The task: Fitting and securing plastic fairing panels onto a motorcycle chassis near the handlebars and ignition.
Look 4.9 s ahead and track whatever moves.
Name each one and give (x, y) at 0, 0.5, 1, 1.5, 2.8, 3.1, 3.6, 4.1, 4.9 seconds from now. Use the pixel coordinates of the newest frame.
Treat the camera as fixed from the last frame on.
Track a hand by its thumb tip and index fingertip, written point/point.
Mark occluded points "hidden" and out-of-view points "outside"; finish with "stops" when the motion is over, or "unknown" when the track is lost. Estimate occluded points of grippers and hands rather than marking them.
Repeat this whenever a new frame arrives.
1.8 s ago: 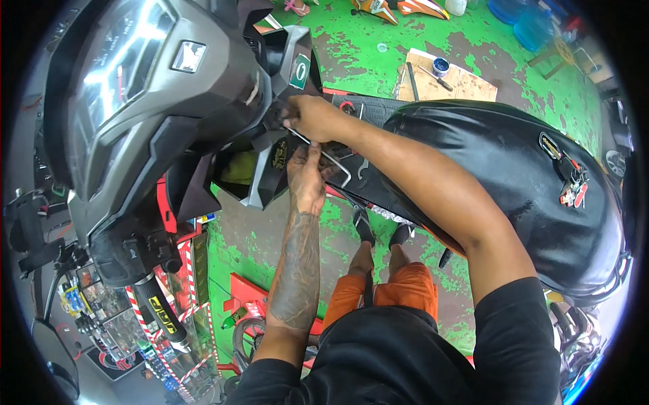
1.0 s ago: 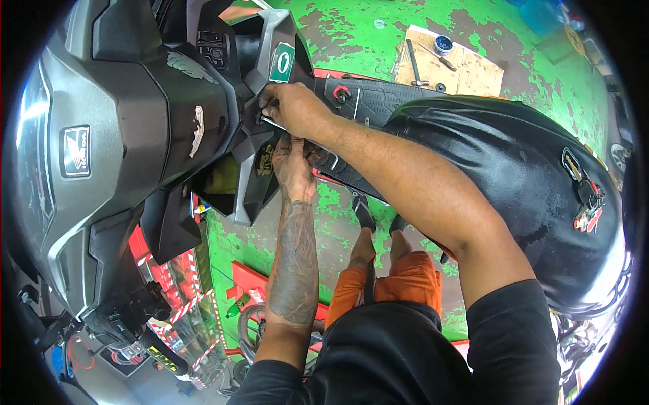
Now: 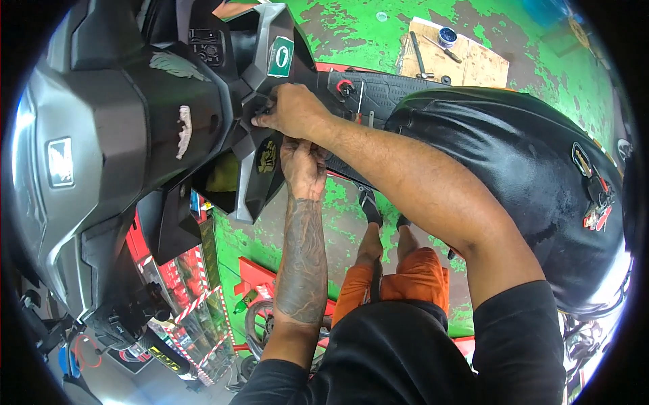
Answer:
left hand: (308, 126)/(301, 117) (305, 134)/(299, 127) (301, 131)/(294, 124) (307, 133)/(305, 125) (313, 116)/(313, 118) (305, 113)/(308, 108) (301, 113)/(304, 110) (302, 110)/(312, 108) (299, 110)/(306, 109)
right hand: (263, 124)/(277, 111) (259, 124)/(262, 104) (272, 117)/(270, 113) (272, 115)/(274, 108) (342, 156)/(342, 132) (341, 129)/(340, 127) (349, 117)/(336, 131) (340, 126)/(334, 140) (342, 122)/(333, 151)

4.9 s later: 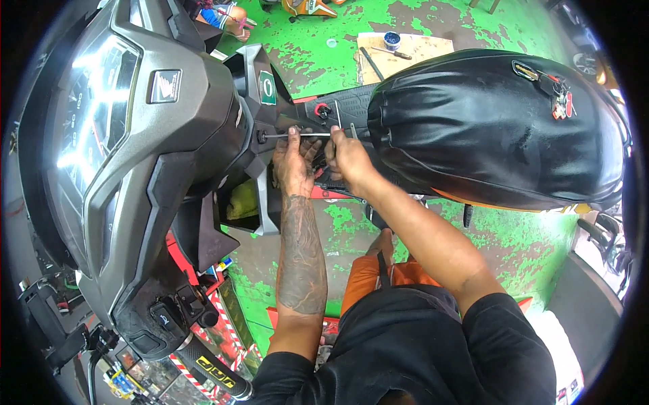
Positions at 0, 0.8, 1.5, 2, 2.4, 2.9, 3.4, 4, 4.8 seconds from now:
right hand: (331, 128)/(331, 155) (335, 122)/(339, 136) (329, 131)/(336, 130) (328, 129)/(328, 138) (334, 129)/(335, 130) (330, 135)/(335, 132) (331, 125)/(331, 145) (329, 108)/(328, 132) (325, 116)/(324, 139)

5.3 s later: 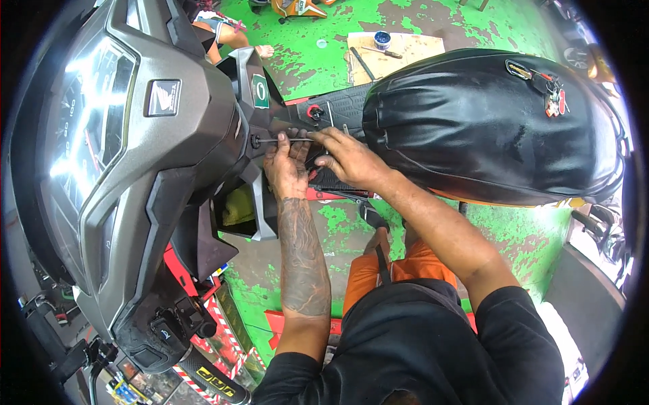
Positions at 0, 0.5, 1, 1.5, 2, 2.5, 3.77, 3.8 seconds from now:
right hand: (316, 156)/(314, 138) (326, 115)/(319, 131) (326, 129)/(324, 156) (324, 141)/(327, 135) (319, 133)/(323, 134) (327, 114)/(320, 143) (319, 155)/(316, 125) (320, 155)/(313, 129)

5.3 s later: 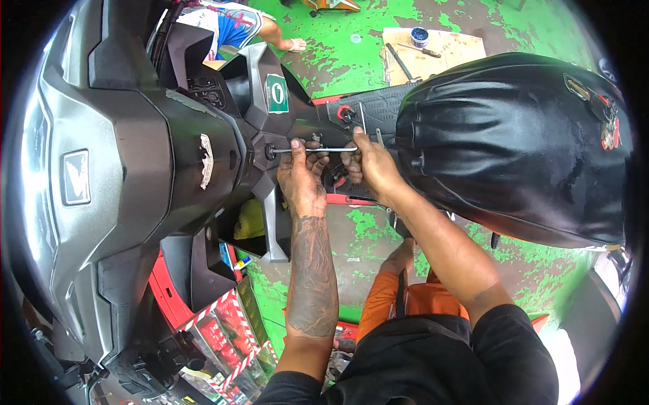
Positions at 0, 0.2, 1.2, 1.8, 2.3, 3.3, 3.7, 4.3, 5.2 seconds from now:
silver L-shaped hex wrench: (316, 150) (318, 146) (316, 148) (317, 154) (271, 188) (265, 168) (266, 168) (293, 232) (356, 170)
left hand: (295, 141)/(302, 141) (291, 140)/(299, 140) (291, 142)/(302, 142) (300, 147)/(316, 144) (275, 212)/(265, 185) (262, 198)/(263, 172) (266, 201)/(263, 170) (282, 221)/(282, 223) (384, 165)/(377, 165)
right hand: (358, 128)/(345, 154) (350, 142)/(343, 130) (340, 151)/(352, 138) (362, 141)/(350, 142) (271, 160)/(284, 146) (275, 165)/(280, 149) (277, 164)/(280, 147) (329, 230)/(325, 230) (379, 29)/(382, 20)

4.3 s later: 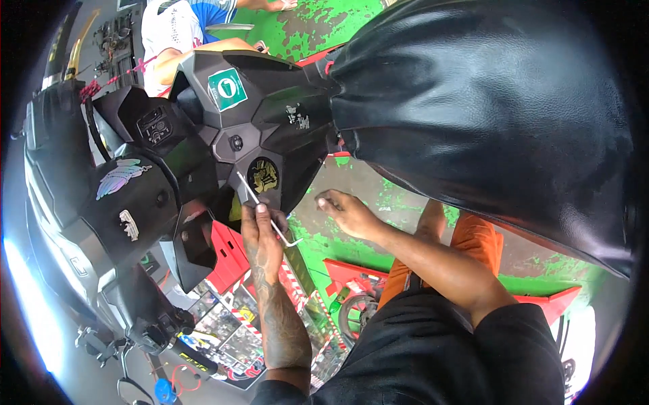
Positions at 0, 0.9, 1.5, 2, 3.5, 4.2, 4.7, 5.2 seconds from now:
silver L-shaped hex wrench: (268, 215) (360, 124) (393, 106) stops
red and black luggage hook: (311, 78) (311, 78) (324, 61) (266, 40) outside (110, 172) (186, 182) (192, 185)
red-handled screwdriver: (357, 85) (357, 85) (357, 85) (357, 85) (358, 80) (332, 158) (303, 185) (296, 178)
left hand: (257, 206)/(263, 204) (388, 116)/(383, 116) (334, 70)/(330, 63) (300, 63)/(298, 51) (354, 85)/(354, 86) (344, 164)/(344, 160) (313, 188)/(320, 179) (302, 181)/(314, 170)
right hand: (318, 201)/(318, 199) (266, 0)/outside outside outside outside (249, 101)/(243, 97) (257, 128)/(248, 124) (262, 130)/(250, 130)

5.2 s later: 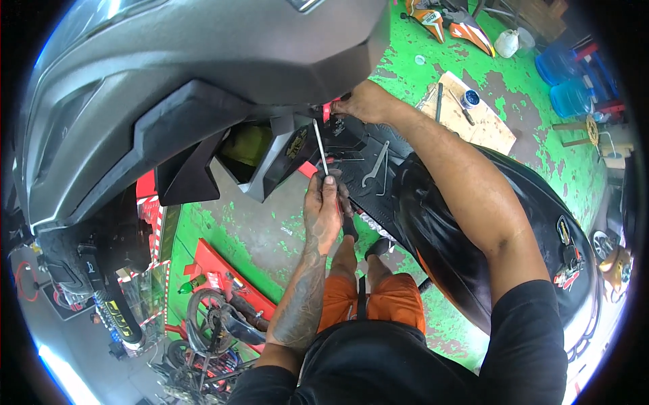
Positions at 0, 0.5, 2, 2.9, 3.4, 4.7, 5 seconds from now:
red-handled screwdriver: (326, 169) (340, 174) (357, 152) (370, 141) stops
left hand: (330, 176)/(339, 175) (340, 180)/(351, 180) (354, 149)/(364, 148) (360, 134)/(361, 137) (354, 131)/(359, 126) (354, 124)/(350, 122) (354, 119)/(347, 116)
right hand: (332, 111)/(319, 100) (331, 106)/(327, 91) (332, 108)/(331, 88) (335, 108)/(332, 88) (331, 108)/(327, 91) (327, 109)/(325, 90) (330, 121)/(332, 105)

